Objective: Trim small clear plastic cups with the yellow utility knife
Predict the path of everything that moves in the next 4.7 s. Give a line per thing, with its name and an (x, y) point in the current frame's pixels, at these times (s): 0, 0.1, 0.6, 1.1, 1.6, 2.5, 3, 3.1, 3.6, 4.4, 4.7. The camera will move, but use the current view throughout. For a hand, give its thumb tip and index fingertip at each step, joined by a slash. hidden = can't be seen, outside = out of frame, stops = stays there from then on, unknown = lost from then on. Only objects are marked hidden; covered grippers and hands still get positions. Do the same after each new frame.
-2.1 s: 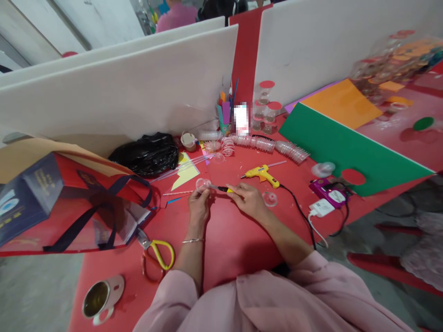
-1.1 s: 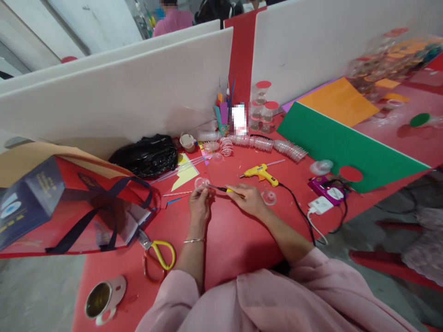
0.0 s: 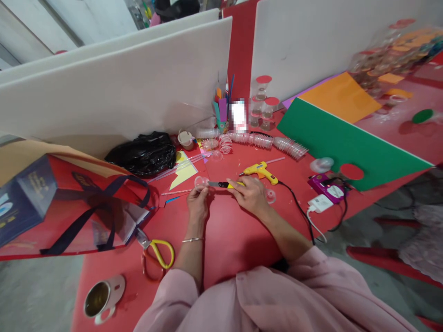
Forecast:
right hand: (231, 190)/(228, 181) (231, 191)/(227, 183) (231, 190)/(228, 181) (230, 191)/(226, 183) (230, 192)/(225, 187) (229, 192)/(225, 190) (230, 191)/(227, 183) (229, 192)/(225, 185) (230, 191)/(227, 183) (228, 193)/(224, 186) (228, 192)/(223, 184)

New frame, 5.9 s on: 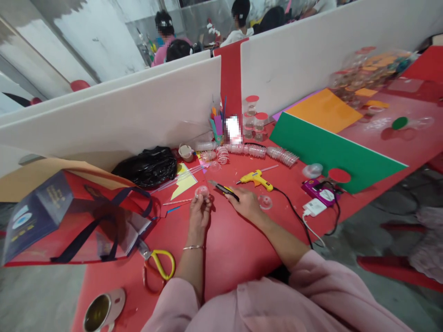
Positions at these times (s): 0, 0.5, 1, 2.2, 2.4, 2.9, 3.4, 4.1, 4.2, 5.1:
yellow and black utility knife: (224, 189) (223, 189) (219, 193) (216, 182) (216, 182) (218, 183) stops
left hand: (202, 194)/(203, 195) (203, 195)/(204, 196) (204, 195)/(205, 198) (210, 197)/(209, 202) (211, 197)/(210, 202) stops
right hand: (227, 196)/(227, 188) (227, 196)/(227, 186) (226, 198)/(223, 187) (216, 191)/(217, 188) (216, 191)/(217, 189) (219, 191)/(219, 189) stops

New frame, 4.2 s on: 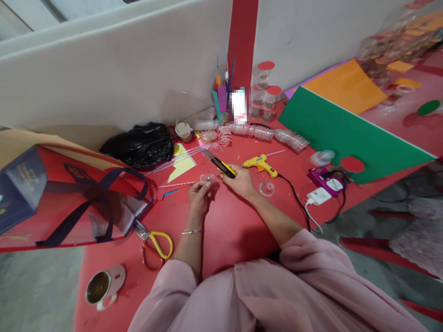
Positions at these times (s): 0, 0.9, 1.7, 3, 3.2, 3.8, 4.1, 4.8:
yellow and black utility knife: (221, 165) (221, 166) (223, 165) (220, 167) (221, 166) (224, 180) (226, 178) (230, 174)
right hand: (222, 175)/(221, 171) (220, 178)/(221, 173) (221, 176)/(223, 173) (216, 179)/(221, 175) (215, 179)/(221, 175) (229, 187)/(226, 176) (232, 184)/(229, 174) (235, 182)/(231, 172)

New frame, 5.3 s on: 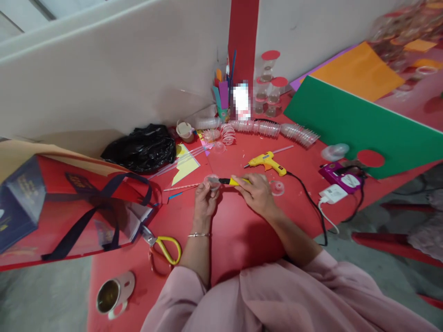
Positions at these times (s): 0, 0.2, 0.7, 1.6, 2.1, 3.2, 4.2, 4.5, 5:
right hand: (239, 186)/(234, 176) (240, 184)/(235, 174) (237, 188)/(232, 177) (239, 187)/(233, 176) (238, 188)/(232, 177) (239, 188)/(234, 178) (241, 183)/(232, 183) (242, 182)/(239, 192) (237, 188)/(232, 184)

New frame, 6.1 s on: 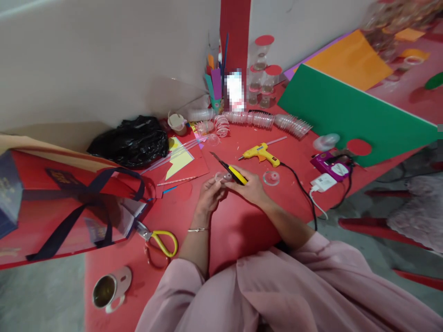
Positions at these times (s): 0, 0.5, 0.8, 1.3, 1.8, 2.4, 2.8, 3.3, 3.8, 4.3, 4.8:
yellow and black utility knife: (232, 172) (224, 174) (229, 170) (227, 173) (231, 168) (238, 163) (225, 173) stops
small clear plastic cup: (222, 177) (205, 173) (204, 173) (206, 176) (206, 178) (205, 179) (205, 171) (205, 174) stops
left hand: (222, 182)/(224, 183) (203, 173)/(205, 173) (202, 175)/(204, 176) (203, 175)/(203, 178) (200, 174)/(203, 180) (200, 176)/(200, 183) (207, 178)/(206, 173) (204, 175)/(208, 171) (205, 177)/(207, 178) stops
right hand: (226, 183)/(228, 166) (230, 181)/(225, 171) (235, 176)/(229, 166) (233, 178)/(227, 169) (239, 174)/(233, 164) (243, 170)/(238, 161) (233, 181)/(227, 170) (233, 182)/(224, 172) (235, 180)/(225, 171) stops

